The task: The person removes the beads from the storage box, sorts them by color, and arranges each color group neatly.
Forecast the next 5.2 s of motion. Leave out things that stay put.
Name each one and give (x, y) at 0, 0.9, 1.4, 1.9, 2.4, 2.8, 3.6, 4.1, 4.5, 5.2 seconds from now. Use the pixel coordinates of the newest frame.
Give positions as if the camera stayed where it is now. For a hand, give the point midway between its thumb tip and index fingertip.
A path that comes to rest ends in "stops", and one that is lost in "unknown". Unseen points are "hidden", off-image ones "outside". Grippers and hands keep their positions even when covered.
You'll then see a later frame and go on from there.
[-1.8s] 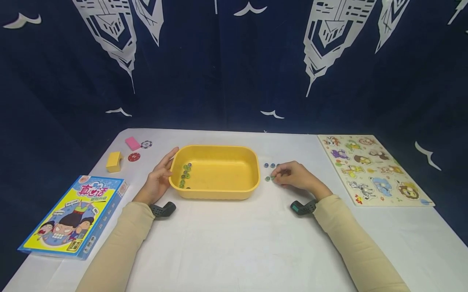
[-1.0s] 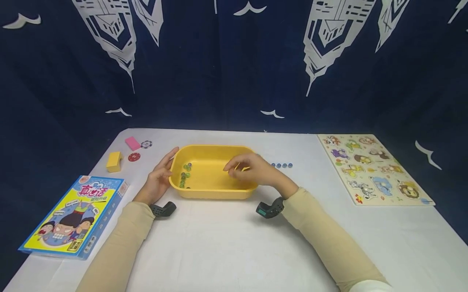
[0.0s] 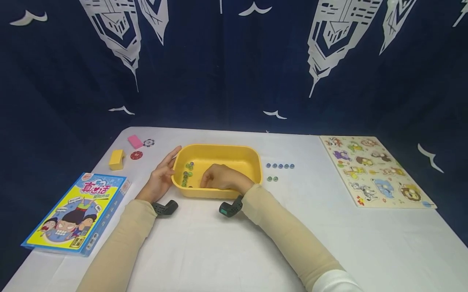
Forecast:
green glass bead: hidden (258, 160) (283, 171) (282, 179) stops
blue glass bead: hidden hidden hidden hidden hidden hidden hidden hidden (221, 173) (285, 150)
right hand: (209, 189) (263, 164) (288, 173) (286, 180) (279, 168) (240, 172) (205, 190) (209, 184) (227, 175) (291, 152)

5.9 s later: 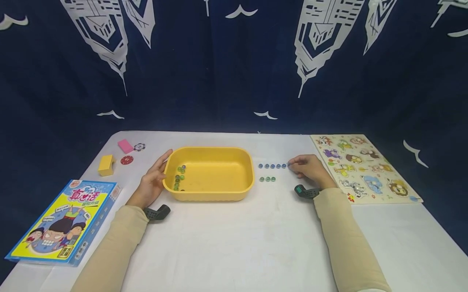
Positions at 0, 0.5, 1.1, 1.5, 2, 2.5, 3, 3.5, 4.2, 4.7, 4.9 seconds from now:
green glass bead: hidden hidden hidden hidden hidden hidden (210, 174) (262, 162) (279, 177) stops
right hand: (295, 165) (293, 157) (239, 165) (208, 183) (196, 193) (194, 193) (218, 177) (268, 165) (284, 178) (281, 174) (272, 173)

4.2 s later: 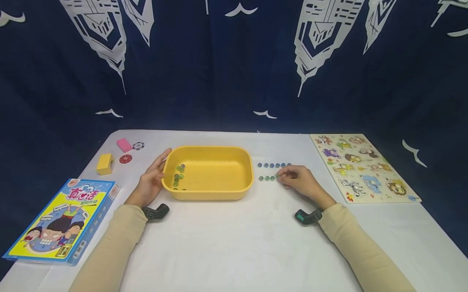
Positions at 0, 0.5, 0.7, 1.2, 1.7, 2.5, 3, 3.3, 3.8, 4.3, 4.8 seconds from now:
blue glass bead: hidden hidden hidden hidden hidden hidden hidden hidden (251, 162) (292, 154) (295, 163)
right hand: (284, 177) (281, 174) (271, 172) (227, 176) (198, 185) (194, 192) (194, 189) (210, 183) (258, 164) (297, 154) (302, 163)

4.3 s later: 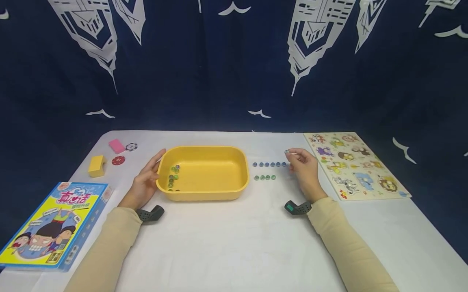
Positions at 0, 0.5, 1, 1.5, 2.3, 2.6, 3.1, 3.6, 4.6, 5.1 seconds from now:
blue glass bead: (287, 152) (290, 162) (289, 164) stops
blue glass bead: hidden hidden hidden hidden hidden hidden hidden (183, 186) (279, 148) (296, 160)
right hand: (292, 153) (296, 162) (295, 164) (298, 154) (221, 170) (195, 186) (186, 192) (191, 187) (285, 148) (303, 160)

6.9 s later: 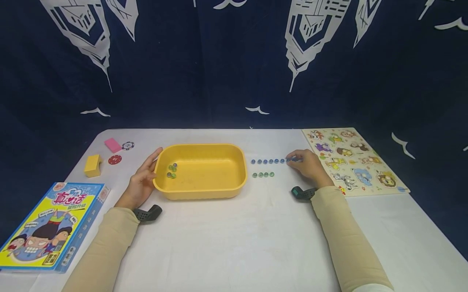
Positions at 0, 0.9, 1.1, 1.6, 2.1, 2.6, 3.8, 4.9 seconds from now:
green glass bead: hidden hidden hidden hidden hidden (204, 172) (277, 173) (277, 174)
right hand: (293, 160) (256, 152) (228, 161) (184, 187) (188, 190) (208, 173) (283, 173) (212, 175)

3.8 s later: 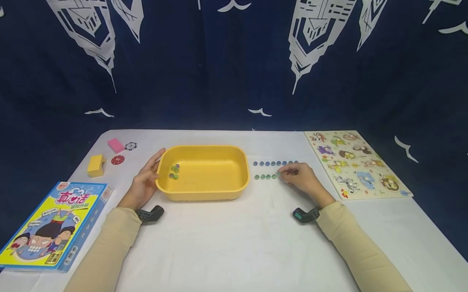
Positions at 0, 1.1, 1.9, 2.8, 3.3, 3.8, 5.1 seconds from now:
green glass bead: hidden hidden hidden (219, 177) (272, 161) (285, 174) (285, 176)
right hand: (285, 175) (215, 177) (187, 192) (226, 177) (278, 162) (291, 173) (214, 176)

